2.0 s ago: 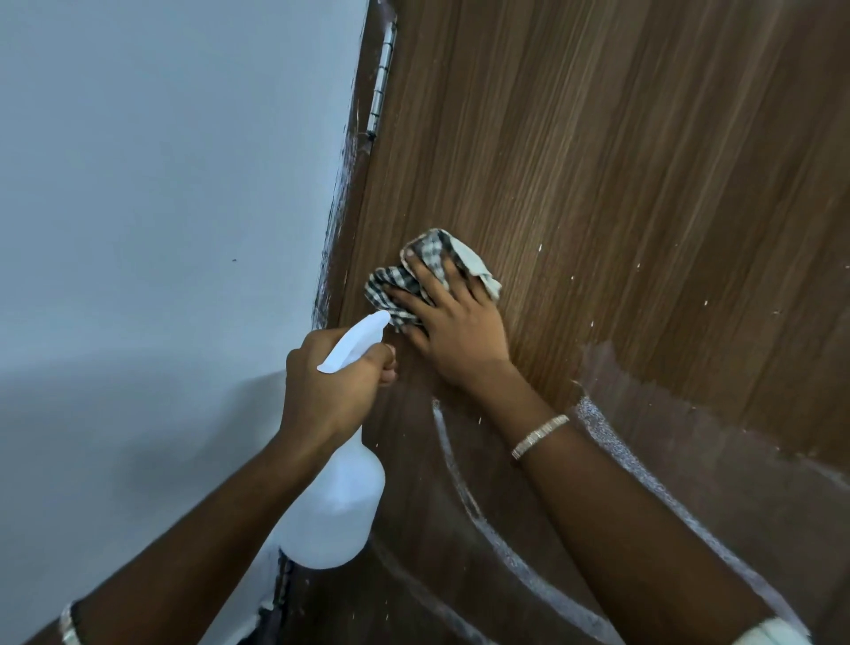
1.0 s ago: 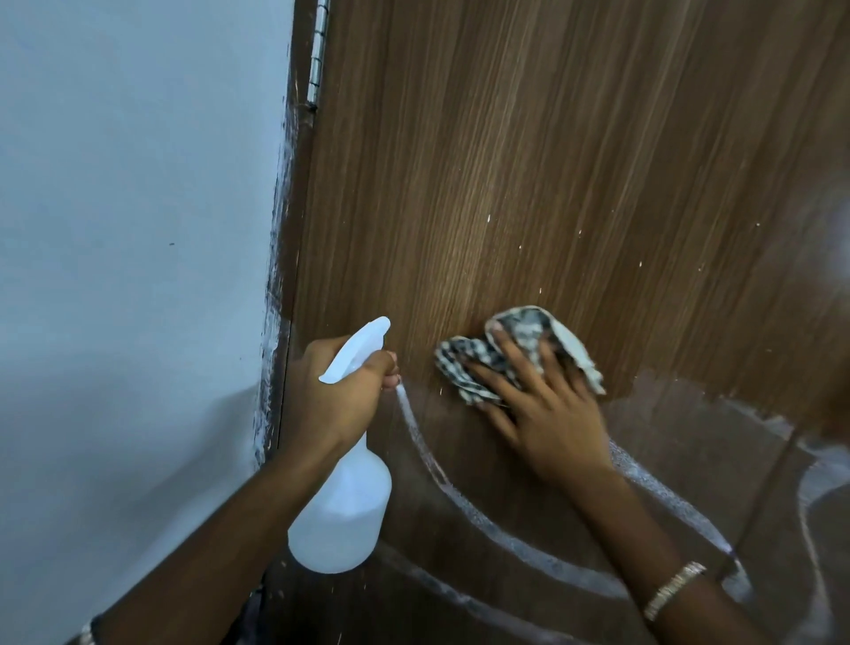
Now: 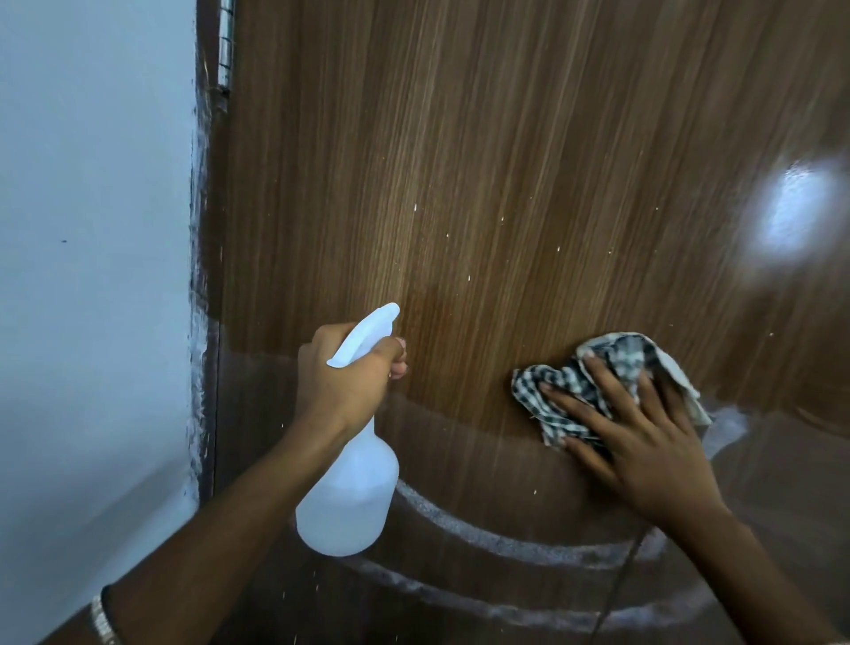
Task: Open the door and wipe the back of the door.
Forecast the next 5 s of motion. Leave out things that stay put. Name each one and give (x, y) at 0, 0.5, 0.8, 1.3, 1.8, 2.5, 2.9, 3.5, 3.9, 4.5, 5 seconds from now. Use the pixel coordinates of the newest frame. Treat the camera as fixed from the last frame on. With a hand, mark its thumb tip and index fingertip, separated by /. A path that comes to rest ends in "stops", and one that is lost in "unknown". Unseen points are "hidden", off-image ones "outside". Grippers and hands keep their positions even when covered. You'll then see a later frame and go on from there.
white plastic spray bottle: (353, 453) (364, 459) (359, 447) (382, 446) (401, 484) (454, 512) (468, 510) (518, 517) (526, 515) (546, 525) (620, 552)
black and white checkered cloth: (611, 388) (440, 299) (518, 322) (524, 209) (724, 423) (741, 453) (813, 298) (720, 419) (665, 415) outside outside
left hand: (393, 332)/(389, 336) (401, 336)/(404, 335) (398, 321)/(391, 323) (425, 316)/(420, 318) (441, 355)/(436, 356) (504, 394)/(505, 397) (533, 400)/(516, 399) (569, 407)/(568, 408) (567, 406)/(576, 414) (606, 418)/(592, 409) (686, 446)/(666, 432)
right hand: (569, 433)/(556, 378) (411, 354)/(405, 316) (486, 373)/(479, 315) (466, 258)/(480, 197) (641, 439)/(679, 386) (664, 475)/(693, 419) (719, 327)/(756, 265) (634, 430)/(674, 376) (619, 453)/(625, 398) (807, 372)/outside (773, 507)/(824, 465)

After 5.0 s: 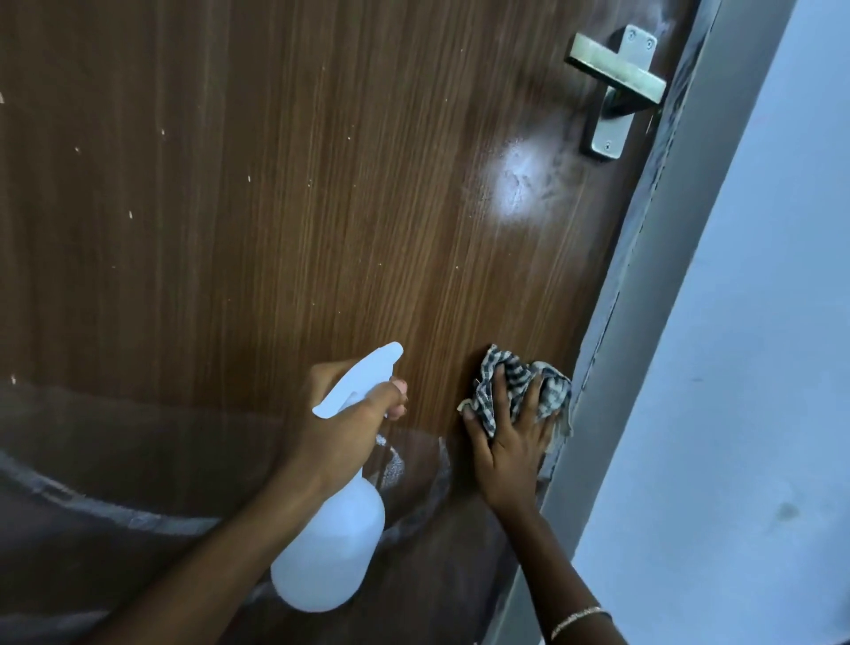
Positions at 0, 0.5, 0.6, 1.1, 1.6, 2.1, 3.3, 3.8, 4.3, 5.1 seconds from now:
white plastic spray bottle: (340, 497) (357, 486) (351, 499) (325, 517) (330, 559) (336, 615) (315, 603) (290, 606) (272, 608) (184, 633)
black and white checkered cloth: (518, 392) (583, 197) (570, 240) (548, 309) (534, 385) (542, 352) (474, 483) (490, 504) (469, 410) (357, 416)
left hand: (394, 379)/(382, 369) (409, 374)/(408, 373) (403, 384)/(395, 377) (378, 393)/(364, 382) (393, 438)/(381, 424) (403, 489)/(396, 489) (382, 479)/(373, 485) (354, 482)/(339, 464) (333, 482)/(323, 471) (254, 480)/(252, 487)
right hand: (472, 412)/(502, 370) (534, 217)/(568, 178) (524, 256)/(556, 219) (496, 317)/(536, 275) (487, 397)/(525, 359) (500, 365)/(534, 326) (437, 509)/(452, 462) (449, 515)/(480, 474) (417, 427)/(442, 384) (330, 463)/(320, 414)

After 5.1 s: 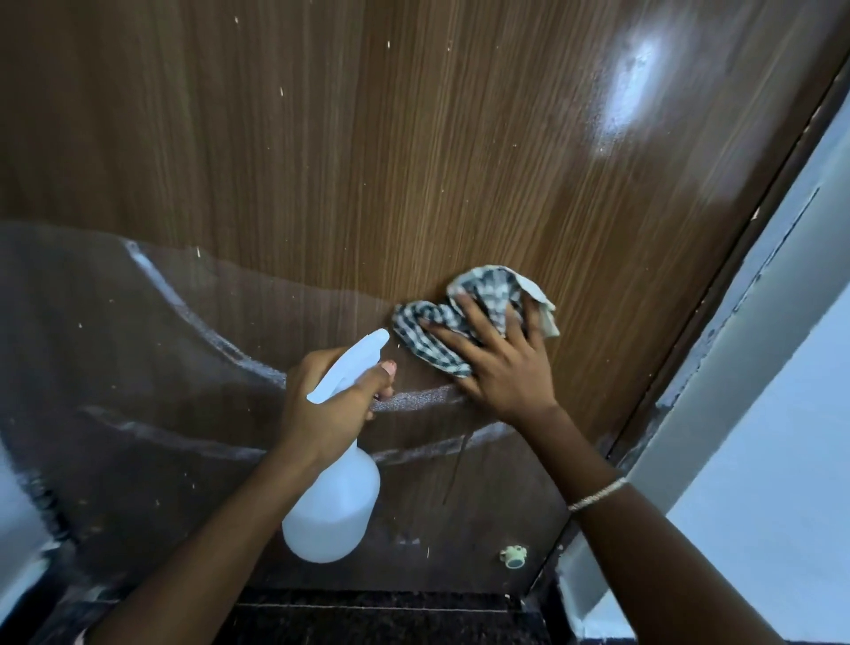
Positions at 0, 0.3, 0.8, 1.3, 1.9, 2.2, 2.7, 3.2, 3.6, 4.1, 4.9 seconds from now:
white plastic spray bottle: (337, 468) (328, 479) (284, 481) (266, 490) (199, 483) (174, 483) (130, 495) (111, 499) (27, 541) (3, 552) outside
black and white checkered cloth: (474, 317) (556, 351) (419, 304) (419, 319) (417, 332) (311, 278) (274, 305) (243, 233) (191, 282) (160, 307) (161, 377)
left hand: (387, 358)/(385, 363) (377, 367)/(372, 370) (326, 361)/(315, 365) (309, 361)/(301, 369) (225, 353)/(208, 353) (199, 351)/(193, 352) (155, 347)/(152, 356) (138, 345)/(132, 347) (75, 372)/(64, 384) (42, 388)/(24, 399) outside
right hand: (445, 359)/(438, 311) (515, 382)/(514, 333) (403, 352)/(383, 302) (386, 364)/(374, 313) (396, 378)/(375, 330) (282, 326)/(271, 274) (269, 352)/(234, 307) (220, 285)/(198, 228) (206, 305)/(165, 269) (164, 338)/(93, 288) (167, 397)/(124, 364)

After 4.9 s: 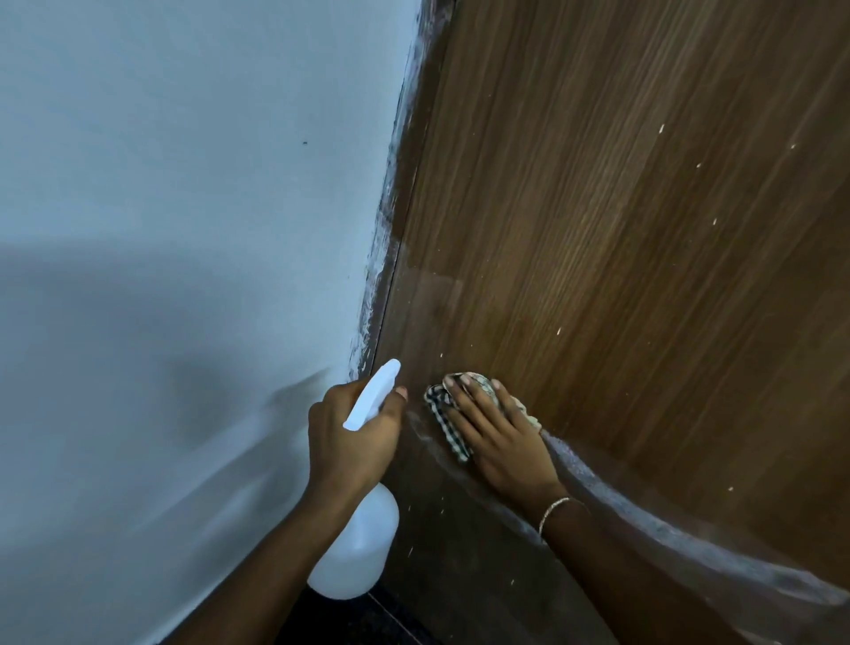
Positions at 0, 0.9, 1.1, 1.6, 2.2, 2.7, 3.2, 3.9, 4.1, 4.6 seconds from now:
white plastic spray bottle: (357, 503) (305, 452) (302, 447) (262, 469) (281, 494) (303, 512) (332, 521) (328, 529) (356, 533) (382, 550)
black and white checkered cloth: (475, 414) (434, 273) (447, 207) (404, 300) (428, 350) (480, 385) (527, 427) (433, 365) (562, 441) (489, 396)
left hand: (400, 383)/(395, 401) (353, 337)/(351, 345) (344, 333)/(334, 330) (319, 348)/(307, 360) (335, 375)/(324, 389) (344, 407)/(345, 403) (370, 417)/(364, 410) (372, 413)/(360, 409) (395, 419)/(388, 418) (427, 443)/(411, 430)
right hand: (476, 433)/(455, 393) (425, 292)/(411, 253) (434, 229)/(426, 188) (400, 318)/(390, 285) (428, 367)/(411, 332) (473, 405)/(459, 363) (524, 447)/(505, 403) (434, 382)/(413, 353) (556, 459)/(540, 414) (484, 414)/(466, 376)

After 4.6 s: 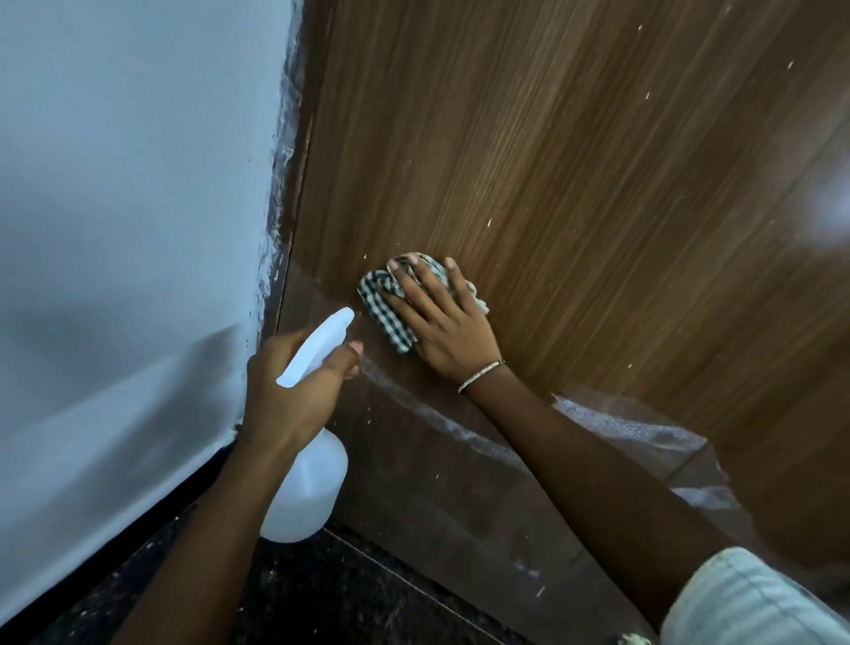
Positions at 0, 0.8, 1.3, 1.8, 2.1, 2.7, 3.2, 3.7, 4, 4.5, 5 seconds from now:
white plastic spray bottle: (305, 450) (381, 463) (431, 481) (488, 501) (512, 510) (548, 538) (565, 547) (568, 560) (566, 564) (564, 574) (552, 564)
black and white checkered cloth: (417, 299) (499, 340) (723, 470) (678, 441) (808, 518) outside (781, 581) (800, 574) (812, 540) (735, 598) (661, 504)
left hand: (353, 338)/(334, 329) (434, 369)/(418, 361) (486, 393)/(474, 388) (539, 419)/(533, 418) (574, 431)/(554, 428) (608, 464)/(590, 454) (637, 477)/(602, 464) (632, 493)/(620, 482) (627, 498)/(619, 493) (628, 514)/(624, 510) (617, 506)/(621, 494)
right hand: (412, 318)/(393, 279) (496, 354)/(474, 314) (677, 481)/(719, 433) (641, 454)/(663, 410) (765, 500)/(832, 496) (819, 511)/outside (738, 560)/(803, 566) (756, 554)/(825, 569) (765, 523)/(826, 517) (693, 601)/(733, 568) (614, 500)/(662, 473)

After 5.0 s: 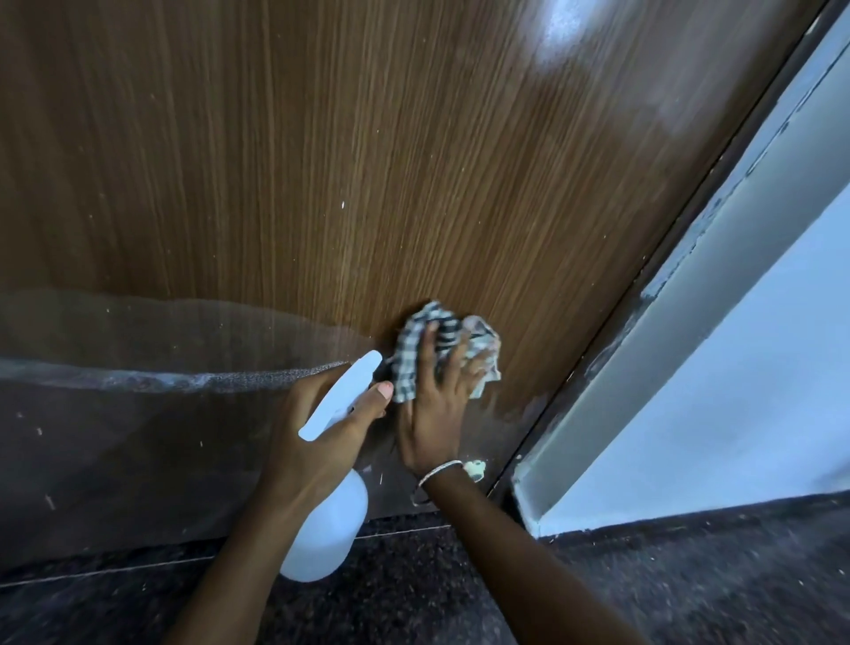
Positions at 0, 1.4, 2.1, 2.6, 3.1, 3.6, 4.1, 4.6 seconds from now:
white plastic spray bottle: (328, 489) (266, 507) (185, 531) (155, 519) (93, 534) (61, 551) (42, 543) (18, 551)
black and white checkered cloth: (444, 351) (412, 346) (391, 334) (444, 360) (274, 332) (341, 340) (361, 344) (145, 319)
left hand: (386, 382)/(386, 368) (325, 388)/(326, 389) (233, 383)/(234, 410) (198, 377)/(200, 387) (139, 385)/(145, 392) (109, 390)/(110, 407) (77, 381)/(77, 397) (51, 391)/(51, 399)
right hand: (401, 369)/(436, 320) (367, 371)/(389, 313) (337, 345)/(372, 296) (403, 380)/(427, 331) (229, 364)/(217, 304) (293, 367)/(298, 306) (331, 380)/(319, 324) (125, 355)/(59, 309)

